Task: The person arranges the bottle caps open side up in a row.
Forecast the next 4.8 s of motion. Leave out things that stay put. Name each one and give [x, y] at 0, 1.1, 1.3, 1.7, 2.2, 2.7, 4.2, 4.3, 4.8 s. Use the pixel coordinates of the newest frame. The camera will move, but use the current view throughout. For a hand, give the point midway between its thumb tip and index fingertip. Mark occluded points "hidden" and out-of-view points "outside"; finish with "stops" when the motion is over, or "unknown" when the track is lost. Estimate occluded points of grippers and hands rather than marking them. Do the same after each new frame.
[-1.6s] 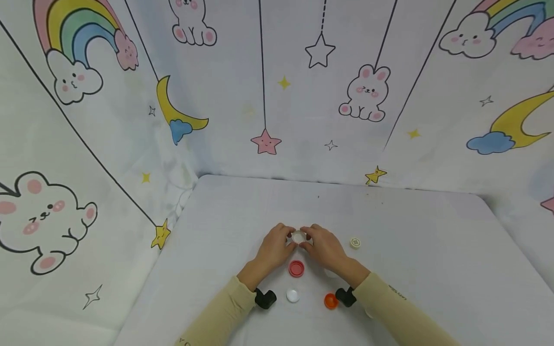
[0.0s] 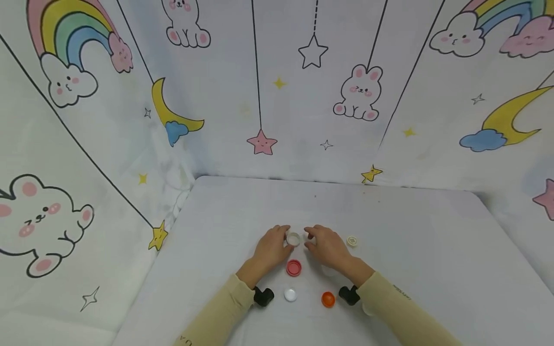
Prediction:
left hand: [293, 237] [320, 239] [323, 240] [326, 240] [325, 244] [326, 243] [326, 240] stops
right hand: [306, 239] [334, 242] [336, 243] [335, 244] [333, 247] [332, 246] [332, 241] [332, 239] [334, 236]

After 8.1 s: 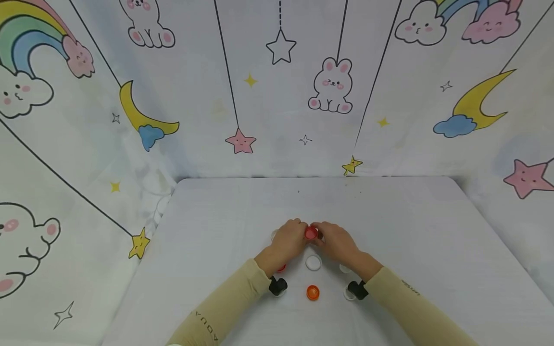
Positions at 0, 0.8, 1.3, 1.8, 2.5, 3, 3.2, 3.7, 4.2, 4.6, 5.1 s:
left hand: [309, 236] [306, 240] [307, 241] [312, 234] [329, 234] [334, 234] [336, 235] [338, 236] [337, 236] [340, 234] [343, 233]
right hand: [313, 236] [314, 237] [314, 239] [321, 234] [345, 237] [346, 238] [345, 238] [342, 238] [341, 237] [343, 233] [346, 232]

